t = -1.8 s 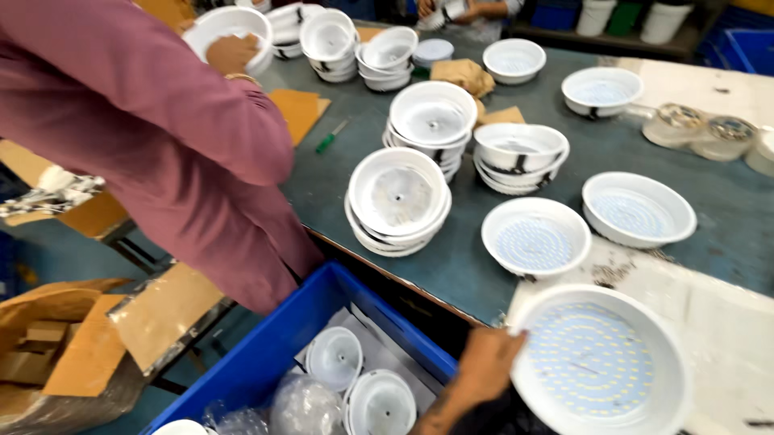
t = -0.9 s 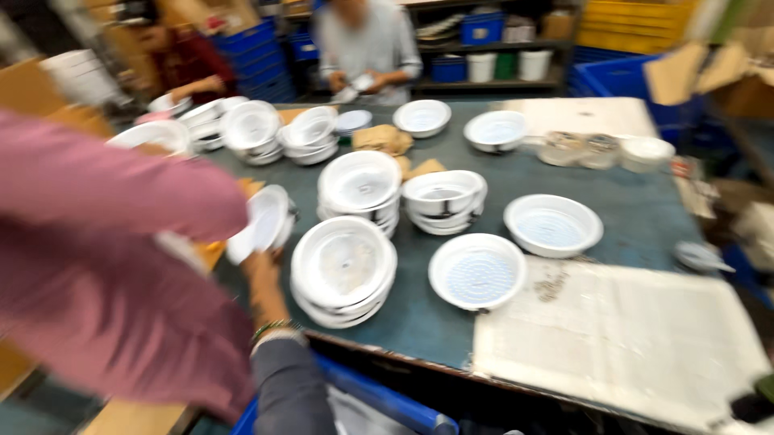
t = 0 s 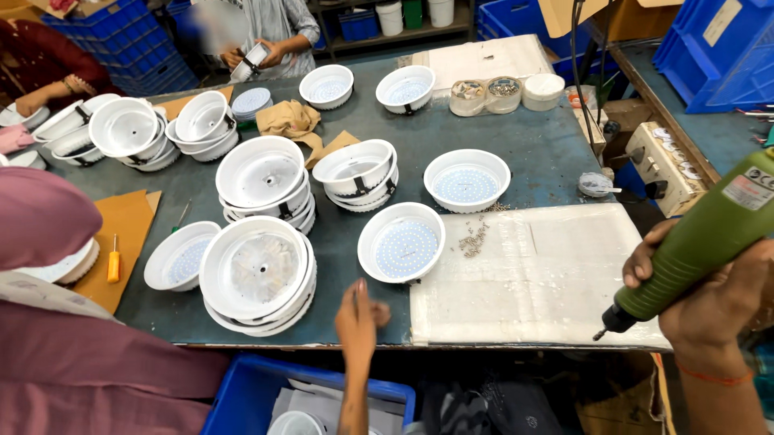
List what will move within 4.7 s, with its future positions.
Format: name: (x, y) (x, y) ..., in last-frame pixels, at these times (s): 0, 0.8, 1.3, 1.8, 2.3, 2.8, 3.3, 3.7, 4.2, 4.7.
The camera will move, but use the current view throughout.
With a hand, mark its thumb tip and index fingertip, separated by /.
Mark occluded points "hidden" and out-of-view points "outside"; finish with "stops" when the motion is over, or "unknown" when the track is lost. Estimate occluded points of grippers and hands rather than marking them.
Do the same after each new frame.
white round LED light housing: (403, 244) (525, 291) (530, 285) stops
green electric screwdriver: (701, 239) (754, 222) (728, 204) (715, 206) (717, 203) (745, 208) (739, 208) (703, 211) (672, 218) (665, 223)
left hand: (357, 286)/(357, 283) (478, 290)/(471, 268) (460, 255)/(460, 252) (464, 232)/(468, 216) (473, 230)/(476, 220) (443, 220)/(436, 218) (427, 268)/(426, 271) (486, 316)/(485, 304) (540, 334)/(518, 296) (537, 335)/(513, 297)
right hand: outside/(664, 257) outside/(680, 245) outside/(668, 222) (763, 222)/(657, 233) (769, 224)/(658, 233) outside/(674, 238) outside/(676, 246) outside/(647, 241) (729, 243)/(608, 243) (718, 251)/(603, 246)

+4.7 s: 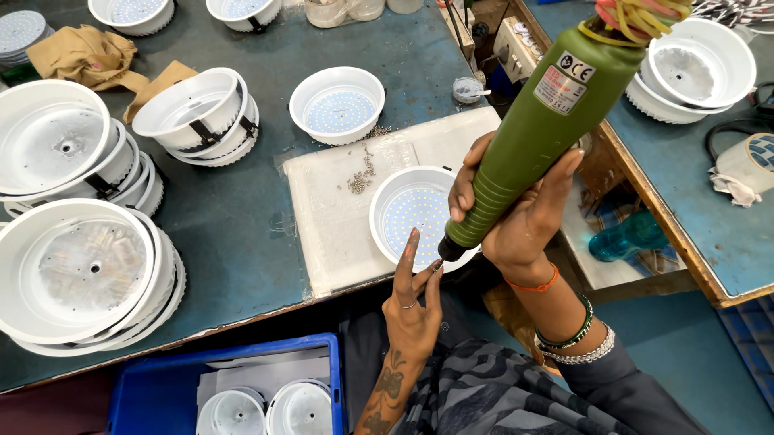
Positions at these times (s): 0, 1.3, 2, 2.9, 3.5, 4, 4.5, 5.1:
green electric screwdriver: (538, 135) (517, 132) (515, 137) (578, 110) (562, 98) (521, 112) (529, 109) (458, 115)
left hand: (436, 273)/(405, 243) (467, 271)/(439, 232) (466, 267)/(440, 232) (343, 197)/(340, 185) (357, 210)/(357, 206) (410, 254)/(398, 237) (412, 261)/(394, 240) (372, 231)/(359, 233)
right hand: (588, 159)/(482, 171) (543, 155)/(481, 141) (541, 158)/(476, 149) (636, 119)/(532, 134) (616, 114)/(509, 136) (580, 126)/(473, 141) (589, 132)/(471, 152) (487, 136)/(422, 128)

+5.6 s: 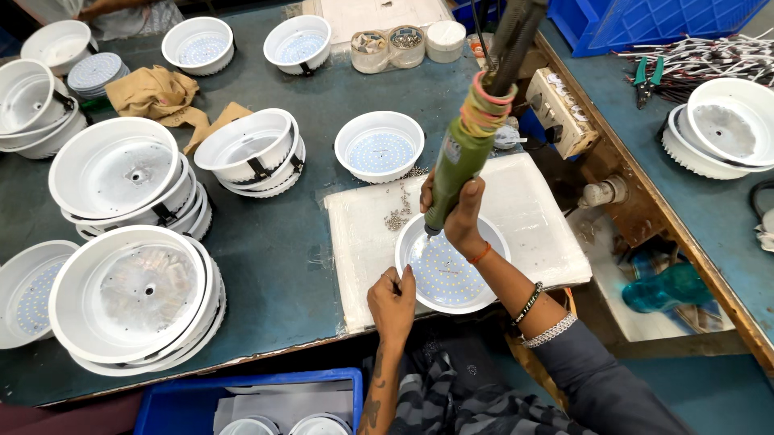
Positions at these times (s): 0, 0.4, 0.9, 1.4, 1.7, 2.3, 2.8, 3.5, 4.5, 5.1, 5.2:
green electric screwdriver: (460, 167) (454, 167) (551, 116) (591, 153) (586, 158) (570, 171) (560, 190) (570, 184) (530, 208) (521, 211) (522, 212)
left hand: (408, 268)/(402, 294) (406, 268)/(399, 294) (376, 229)/(375, 235) (387, 189)/(383, 190) (369, 221)/(368, 217) (451, 301)/(439, 284) (461, 304)/(434, 284) (461, 301)/(434, 282) (416, 274)/(392, 262) (409, 274)/(396, 260) (409, 275)/(397, 261)
right hand: (475, 188)/(431, 177) (471, 185)/(427, 177) (591, 135)/(506, 150) (642, 161)/(546, 170) (635, 161)/(537, 174) (630, 184)/(520, 202) (617, 207)/(508, 216) (624, 209)/(515, 215) (565, 227)/(492, 220) (553, 234)/(486, 224) (553, 235)/(485, 226)

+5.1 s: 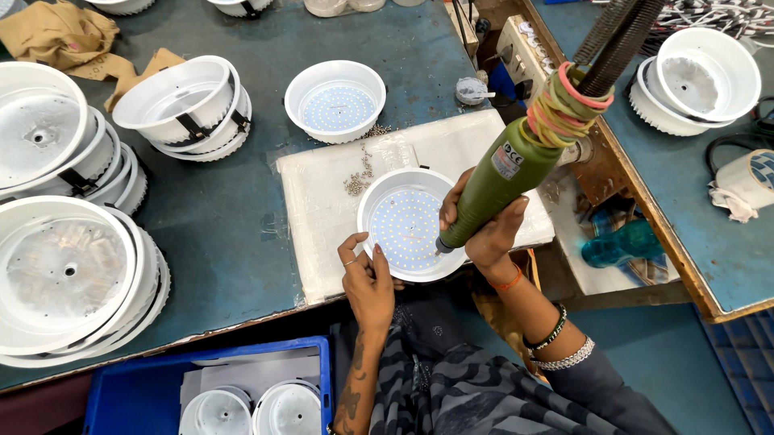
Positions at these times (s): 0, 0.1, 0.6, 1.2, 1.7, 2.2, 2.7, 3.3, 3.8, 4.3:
white round LED light housing: (412, 225) (413, 226) (411, 226) (429, 228) stops
green electric screwdriver: (498, 179) (499, 180) (525, 161) (595, 126) (594, 148) (586, 153) (566, 147) (548, 156) (550, 154) (556, 161)
left hand: (379, 248)/(366, 233) (379, 248)/(367, 234) (377, 251)/(368, 238) (418, 274)/(407, 260) (353, 183)/(346, 185) (340, 179)/(339, 179) (389, 248)/(387, 239) (431, 280)/(419, 260) stops
right hand: (531, 205)/(460, 194) (532, 206)/(459, 196) (567, 185)/(477, 180) (659, 150)/(540, 164) (662, 169)/(534, 173) (654, 165)/(532, 170) (631, 163)/(507, 175) (613, 181)/(495, 184) (613, 183)/(496, 186) (613, 188)/(494, 188)

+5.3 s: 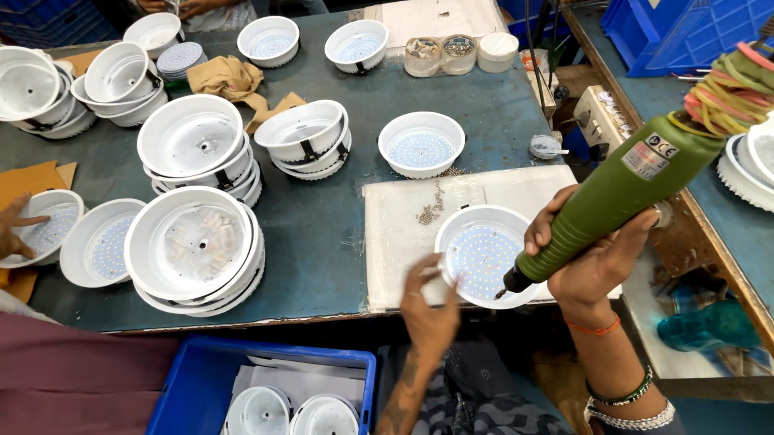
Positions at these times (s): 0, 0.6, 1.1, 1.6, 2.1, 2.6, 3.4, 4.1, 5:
green electric screwdriver: (617, 193) (560, 208) (543, 213) (525, 228) (523, 238) (593, 186) (587, 199) (593, 209) (561, 166)
left hand: (454, 275)/(435, 254) (442, 251)/(425, 240) (441, 252)/(432, 241) (440, 251)/(431, 240) (440, 251)/(433, 243) (443, 250)/(430, 236) (443, 249)/(436, 235) (445, 249)/(440, 231) (449, 255)/(439, 236)
right hand: (666, 218)/(562, 217) (596, 225)/(519, 215) (570, 234)/(502, 223) (546, 250)/(487, 234) (541, 262)/(488, 242) (621, 209)/(542, 198) (611, 224)/(548, 205) (618, 232)/(551, 214) (581, 187)/(528, 170)

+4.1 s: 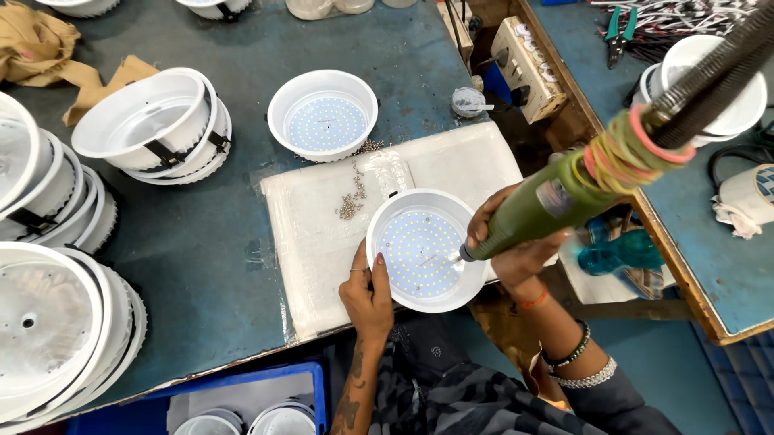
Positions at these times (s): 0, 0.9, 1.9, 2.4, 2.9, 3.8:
green electric screwdriver: (542, 205) (501, 154) (505, 156) (498, 133) (444, 170) (443, 167)
right hand: (574, 239)/(493, 209) (527, 185)/(462, 157) (528, 185)/(461, 160) (527, 166)/(453, 148) (469, 200)/(405, 175) (467, 198)/(407, 179)

